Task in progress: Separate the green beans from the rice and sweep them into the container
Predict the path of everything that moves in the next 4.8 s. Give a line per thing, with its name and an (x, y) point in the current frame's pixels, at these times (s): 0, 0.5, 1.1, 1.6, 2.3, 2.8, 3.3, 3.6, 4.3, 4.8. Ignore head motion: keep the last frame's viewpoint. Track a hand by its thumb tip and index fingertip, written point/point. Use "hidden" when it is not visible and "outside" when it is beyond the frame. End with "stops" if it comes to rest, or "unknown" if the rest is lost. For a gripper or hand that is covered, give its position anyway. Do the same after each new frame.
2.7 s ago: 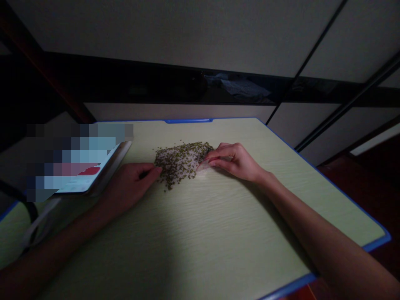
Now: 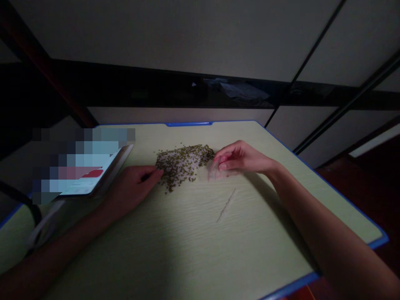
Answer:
clear plastic protractor: (217, 170) (230, 165) (242, 192) (244, 199) (214, 190) (222, 213) (253, 247) (264, 226) (266, 230) (276, 259)
small batch of white rice grains: (226, 205) (226, 205) (225, 208) (231, 221) (231, 221) (233, 221) (264, 259) (271, 263) (271, 263) (281, 285)
right hand: (220, 172)/(213, 167) (228, 166)/(228, 162) (235, 191)/(247, 188) (240, 200)/(248, 198) (211, 188)/(205, 184) (219, 212)/(210, 206) (251, 245)/(238, 239) (260, 221)/(247, 211) (264, 230)/(257, 219) (270, 254)/(259, 242)

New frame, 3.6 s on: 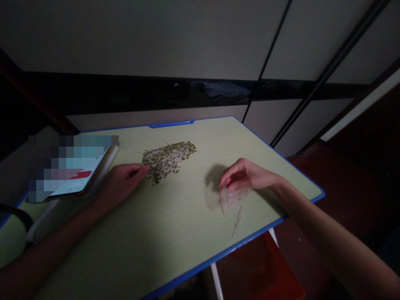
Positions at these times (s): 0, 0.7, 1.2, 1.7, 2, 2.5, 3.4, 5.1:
clear plastic protractor: (231, 198) (235, 201) (240, 220) (243, 226) (244, 224) (246, 224) (242, 223) (249, 223)
small batch of white rice grains: (237, 223) (237, 223) (243, 236) (246, 239) stops
right hand: (227, 195)/(219, 190) (232, 201)/(228, 195) (235, 217)/(230, 211) (238, 223)/(232, 215) (239, 223)/(233, 217) (242, 221)/(233, 214) (237, 220)/(229, 218) (244, 217)/(238, 213)

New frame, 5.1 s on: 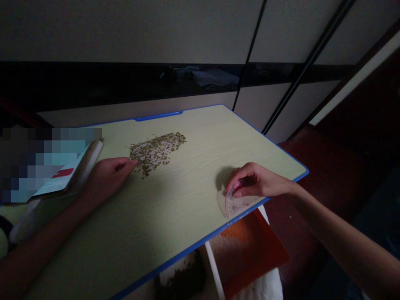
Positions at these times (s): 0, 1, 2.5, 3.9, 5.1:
clear plastic protractor: (238, 204) (235, 209) (208, 108) (195, 122) (188, 134)
right hand: (233, 199)/(227, 197) (232, 208)/(226, 206) (209, 111)/(212, 111) (198, 120)/(201, 119) (191, 133)/(192, 137)

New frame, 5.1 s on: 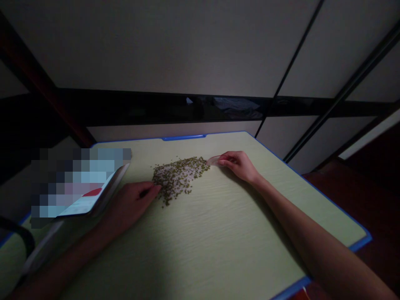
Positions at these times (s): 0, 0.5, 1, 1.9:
right hand: (219, 161)/(218, 164) (221, 163)/(222, 165) (223, 161)/(222, 159) (226, 165)/(226, 158)

